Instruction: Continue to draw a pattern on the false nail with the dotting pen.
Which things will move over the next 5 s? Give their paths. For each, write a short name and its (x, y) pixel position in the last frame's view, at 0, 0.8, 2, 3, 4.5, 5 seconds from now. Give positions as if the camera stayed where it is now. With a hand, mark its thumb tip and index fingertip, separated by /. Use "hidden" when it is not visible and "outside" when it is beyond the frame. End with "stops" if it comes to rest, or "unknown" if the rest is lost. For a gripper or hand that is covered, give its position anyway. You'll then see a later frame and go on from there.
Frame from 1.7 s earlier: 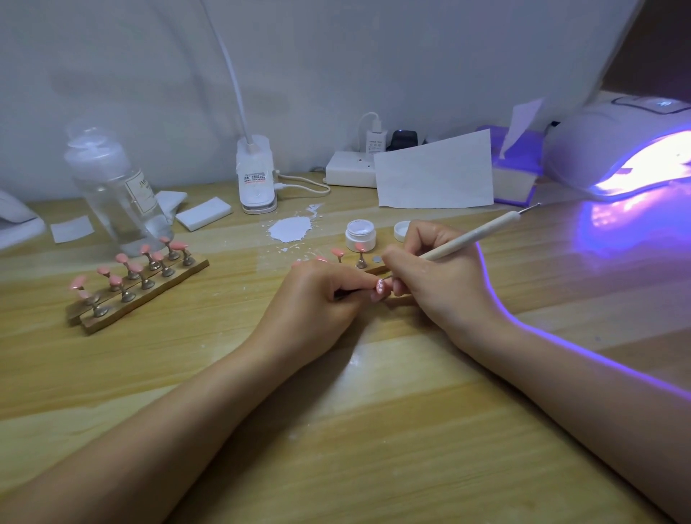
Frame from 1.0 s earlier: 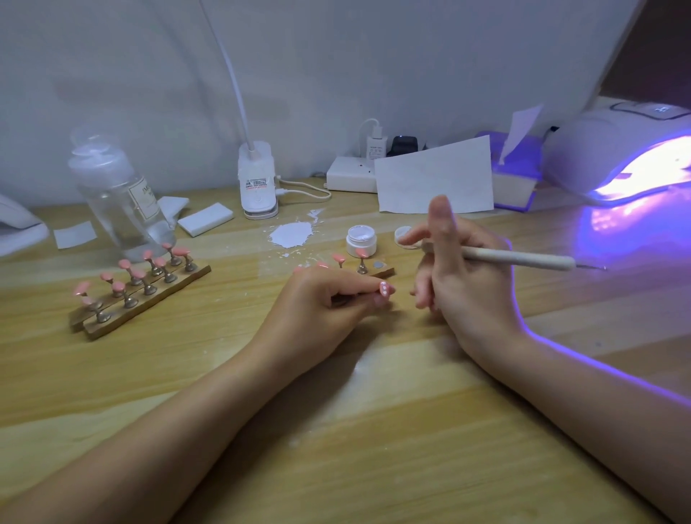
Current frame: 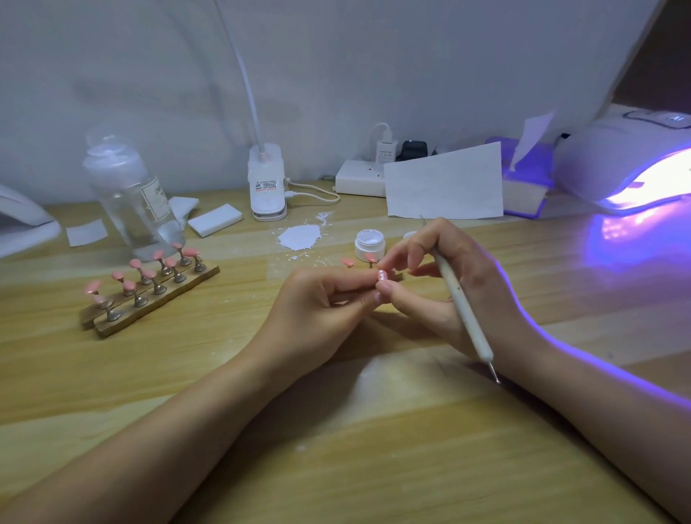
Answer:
white dotting pen: (460, 300) (494, 267) (467, 276) (469, 279) (393, 190) (413, 185)
pink false nail on metal stand: (382, 278) (413, 253) (399, 269) stops
pink false nail on metal stand: (371, 260) (371, 260) (371, 260) (375, 268) (390, 298) (389, 297)
left hand: (392, 291)/(400, 258) (397, 269)/(387, 239) (354, 295)/(354, 255) (383, 282)/(381, 264) (399, 301)/(402, 307) (398, 299)/(402, 305)
right hand: (382, 284)/(410, 267) (406, 244)/(451, 232) (394, 268)/(422, 251) (414, 263)/(422, 262) (368, 210)/(383, 216) (363, 189)/(383, 207)

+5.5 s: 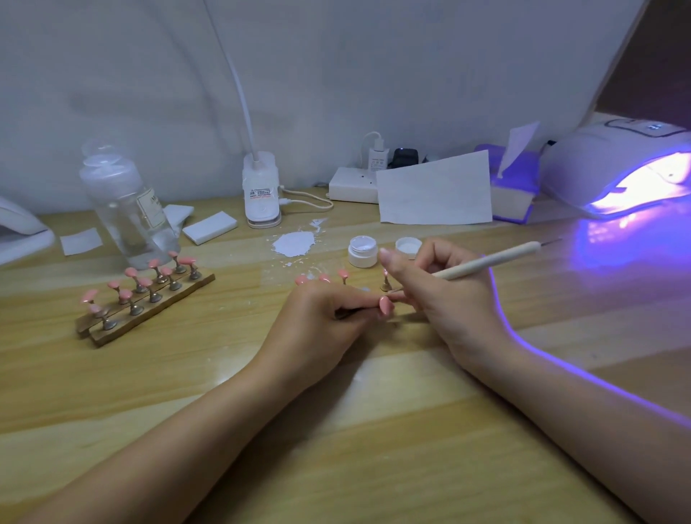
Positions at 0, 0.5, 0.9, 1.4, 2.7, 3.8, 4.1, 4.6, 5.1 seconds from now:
white dotting pen: (475, 265) (469, 261) (467, 261) (467, 262) (468, 262) (467, 263) (467, 262) (468, 260) (505, 260)
right hand: (379, 251)/(419, 279) (382, 271)/(416, 289) (380, 273)/(415, 289) (379, 273)/(414, 289) (380, 275)/(414, 292) (381, 273)/(415, 291) (381, 274)/(416, 290) (382, 271)/(414, 290) (429, 213)/(428, 272)

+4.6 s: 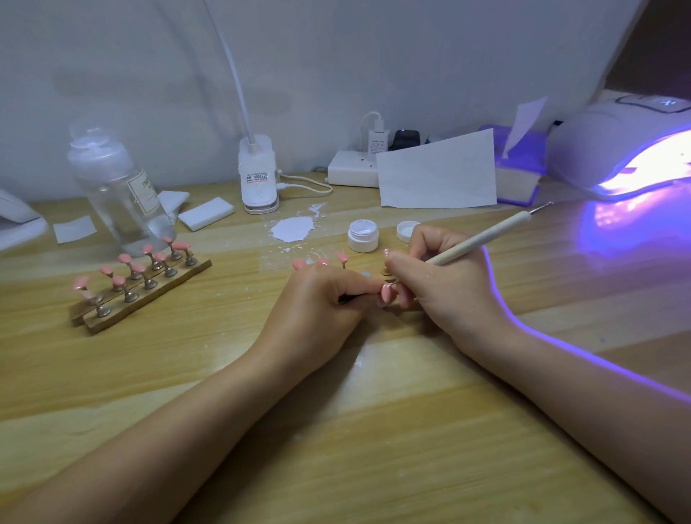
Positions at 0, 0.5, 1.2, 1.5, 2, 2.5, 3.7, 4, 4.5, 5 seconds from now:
white dotting pen: (473, 241) (512, 239) (389, 174) (386, 179) (465, 164) (483, 257) (476, 252) stops
left hand: (381, 294)/(401, 296) (387, 290)/(395, 293) (392, 287)/(396, 291) (392, 287)/(397, 289) (389, 285)/(396, 284) (385, 289)/(399, 283) (385, 292)/(400, 289) stops
right hand: (383, 254)/(417, 272) (432, 192)/(431, 253) (359, 204)/(375, 202) (360, 212)/(374, 205) (385, 156)/(417, 181) (384, 249)/(426, 264) (387, 266)/(422, 268) stops

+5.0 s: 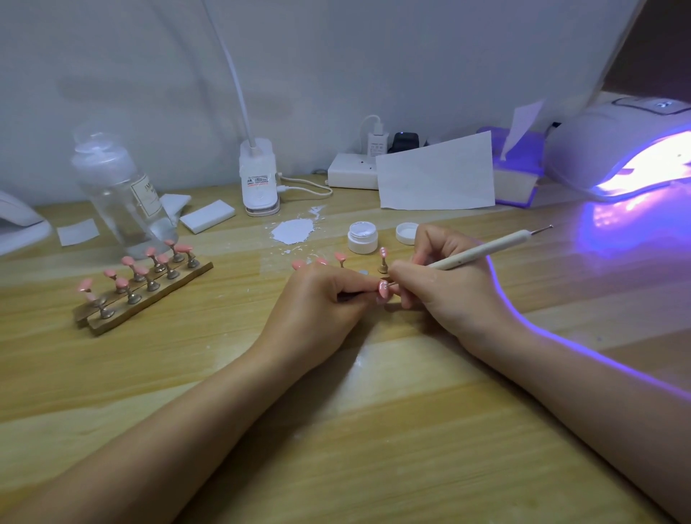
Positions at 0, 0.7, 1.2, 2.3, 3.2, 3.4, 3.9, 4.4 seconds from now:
white dotting pen: (472, 254) (471, 253) (471, 254) (472, 254) (484, 173) (422, 159) (377, 181) (393, 174)
right hand: (386, 265)/(422, 269) (384, 266)/(420, 270) (383, 266)/(421, 272) (386, 265)/(420, 271) (404, 145)/(415, 193) (360, 159)/(382, 187) (356, 201)/(369, 201) (353, 182)/(374, 199)

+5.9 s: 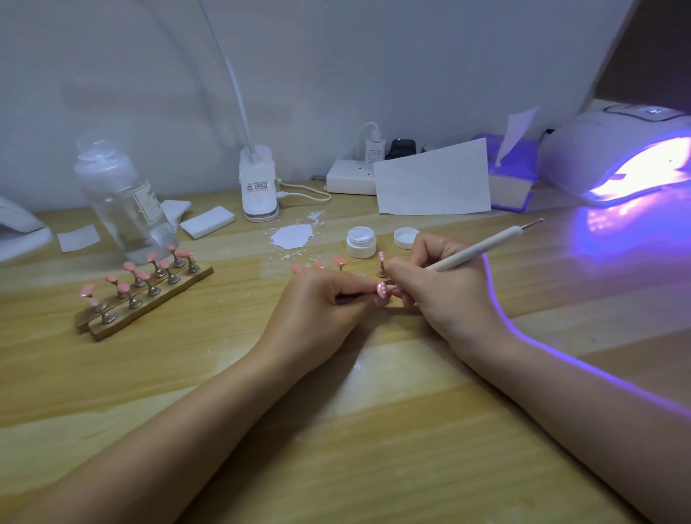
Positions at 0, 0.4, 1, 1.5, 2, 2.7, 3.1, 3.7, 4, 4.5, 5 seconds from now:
white dotting pen: (466, 254) (466, 252) (465, 253) (465, 253) (465, 253) (465, 252) (465, 253) (482, 251) (500, 251) stops
pink false nail on metal stand: (381, 291) (382, 290) (381, 290) (381, 291) (382, 290) (381, 290) (381, 290) (383, 290) (389, 291) (362, 240) (362, 246)
left hand: (383, 296)/(397, 283) (383, 295)/(397, 284) (383, 296)/(397, 285) (383, 295)/(397, 284) (382, 296)/(397, 285) (381, 296)/(397, 281) (382, 296)/(396, 283) (386, 294)/(398, 287) (390, 299)/(398, 287) (375, 249)/(377, 237) (370, 254)/(367, 254)
right hand: (380, 262)/(414, 279) (380, 259)/(413, 280) (380, 262)/(412, 280) (378, 262)/(412, 279) (379, 261)/(412, 279) (379, 259)/(414, 279) (379, 259)/(414, 279) (397, 247)/(430, 269) (419, 224)/(442, 247) (428, 212)/(443, 246) (424, 214)/(438, 247)

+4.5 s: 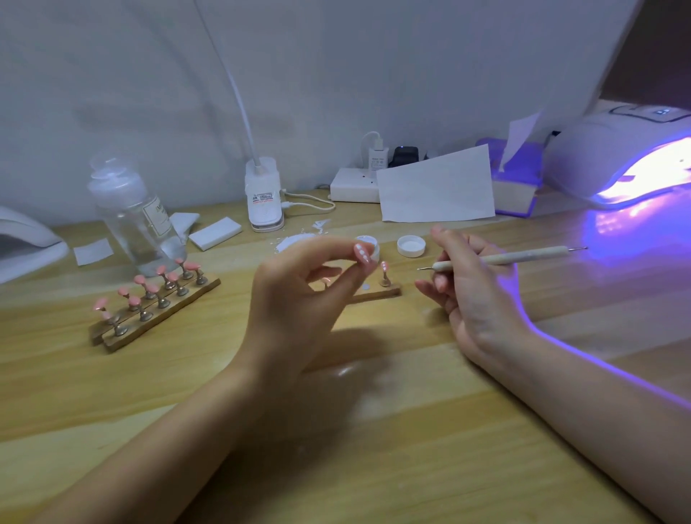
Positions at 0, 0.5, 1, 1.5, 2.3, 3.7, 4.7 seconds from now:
white dotting pen: (503, 258) (498, 257) (496, 257) (493, 257) (500, 256) (459, 194) (461, 264)
pink false nail on metal stand: (362, 254) (364, 258) (364, 275) stops
pink false nail on metal stand: hidden hidden hidden (342, 274) (376, 305) (374, 302) (378, 311)
left hand: (375, 261)/(377, 250) (373, 264)/(368, 265) (377, 285)/(365, 260) (352, 283)/(342, 282) (394, 314)/(388, 314) (382, 308)/(388, 308) (377, 319)/(388, 318)
right hand: (429, 222)/(445, 256) (425, 224)/(439, 258) (419, 226)/(437, 259) (415, 230)/(438, 260) (431, 214)/(441, 257) (385, 162)/(396, 200) (371, 267)/(408, 290)

